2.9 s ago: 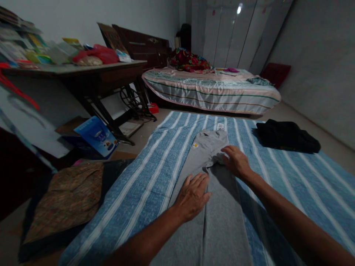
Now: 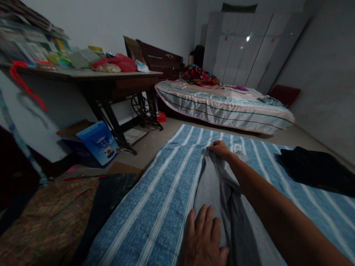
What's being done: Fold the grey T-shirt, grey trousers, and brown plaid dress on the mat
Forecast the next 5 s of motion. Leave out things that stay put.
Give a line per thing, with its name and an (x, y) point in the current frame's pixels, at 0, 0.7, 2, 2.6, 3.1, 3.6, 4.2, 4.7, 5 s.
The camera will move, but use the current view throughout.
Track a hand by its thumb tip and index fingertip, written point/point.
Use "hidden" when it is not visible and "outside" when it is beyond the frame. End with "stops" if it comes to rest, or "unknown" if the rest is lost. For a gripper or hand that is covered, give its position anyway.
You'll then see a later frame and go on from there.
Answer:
grey T-shirt: (226, 214) (224, 212) (224, 211) (225, 209) (224, 210) (224, 210) (222, 204) (225, 201) (228, 198)
left hand: (230, 252)/(219, 221) (217, 246)/(218, 218) (223, 250)/(219, 218) (217, 248)/(219, 218) (219, 248)/(219, 218) (220, 192)/(219, 181) (218, 178)/(215, 168) (217, 178)/(214, 167) (215, 176)/(213, 166)
right hand: (207, 148)/(212, 149) (206, 151)/(208, 155) (210, 151)/(210, 152) (210, 145)/(210, 148) unknown

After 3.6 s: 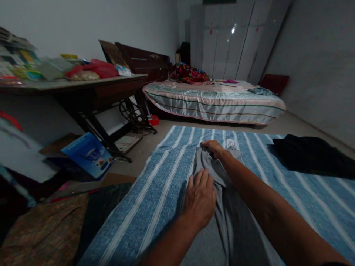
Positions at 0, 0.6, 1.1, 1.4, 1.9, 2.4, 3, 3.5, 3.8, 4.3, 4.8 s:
grey T-shirt: (221, 211) (218, 205) (221, 202) (222, 200) (219, 196) (218, 192) (216, 190) stops
left hand: (212, 195)/(211, 182) (211, 179)/(207, 168) (210, 179)/(206, 168) (207, 178)/(205, 166) (205, 166)/(206, 162) unknown
right hand: (201, 142)/(201, 145) (202, 143)/(203, 145) (228, 164)/(230, 163) (235, 156)/(237, 160) (236, 160)/(240, 163) (233, 161)/(235, 165) (232, 161)/(234, 165) (230, 162)/(231, 166) (231, 156)/(230, 153) (209, 149)/(205, 150) (208, 144)/(207, 144)

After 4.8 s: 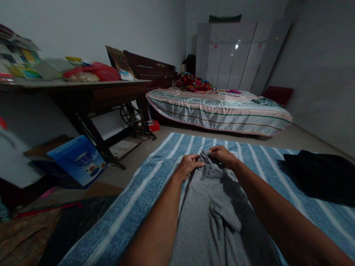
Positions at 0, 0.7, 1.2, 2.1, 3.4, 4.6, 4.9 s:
left hand: (205, 165)/(204, 160) (208, 167)/(206, 160) (202, 160)/(200, 160) (203, 156)/(201, 154) (205, 158)/(203, 154) (204, 155)/(203, 154) (200, 160)/(200, 156)
right hand: (209, 157)/(209, 156) (207, 154)/(209, 154) (204, 154)/(205, 154) (205, 152)/(207, 152) (205, 156)/(206, 157) (202, 152)/(206, 155) (201, 154)/(204, 158)

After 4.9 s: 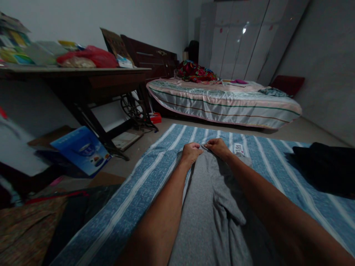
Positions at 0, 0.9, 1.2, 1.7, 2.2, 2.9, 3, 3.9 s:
right hand: (204, 146)/(207, 149) (206, 146)/(206, 145) (207, 151)/(208, 152) (205, 152)/(207, 151) (207, 149)/(206, 151) (208, 157)/(210, 157) (208, 157)/(210, 156) (202, 154)/(207, 157)

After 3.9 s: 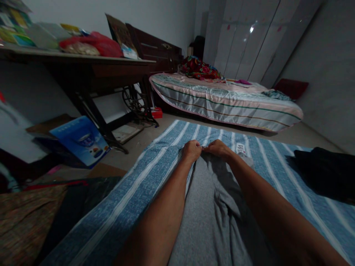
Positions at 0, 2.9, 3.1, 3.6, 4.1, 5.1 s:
grey T-shirt: (216, 209) (224, 252) (221, 250) (218, 232) (225, 234) (222, 237)
right hand: (204, 151)/(209, 154) (247, 169)/(248, 170) (254, 182)/(257, 182) (250, 177)/(250, 179) (258, 177)/(261, 178) (239, 183)/(237, 179)

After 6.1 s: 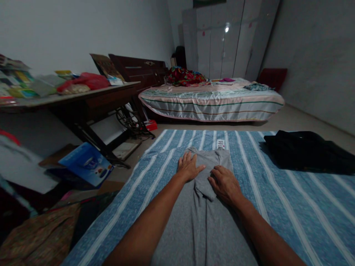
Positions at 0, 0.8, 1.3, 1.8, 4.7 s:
grey T-shirt: (204, 209) (203, 207) (204, 206) (204, 205) outside
left hand: (205, 165)/(195, 155) (205, 166)/(197, 155) (198, 158)/(194, 152) (187, 154)/(188, 150) unknown
right hand: (211, 178)/(210, 176) (208, 178)/(210, 176) (209, 177)/(210, 176) (225, 158)/(227, 153) outside

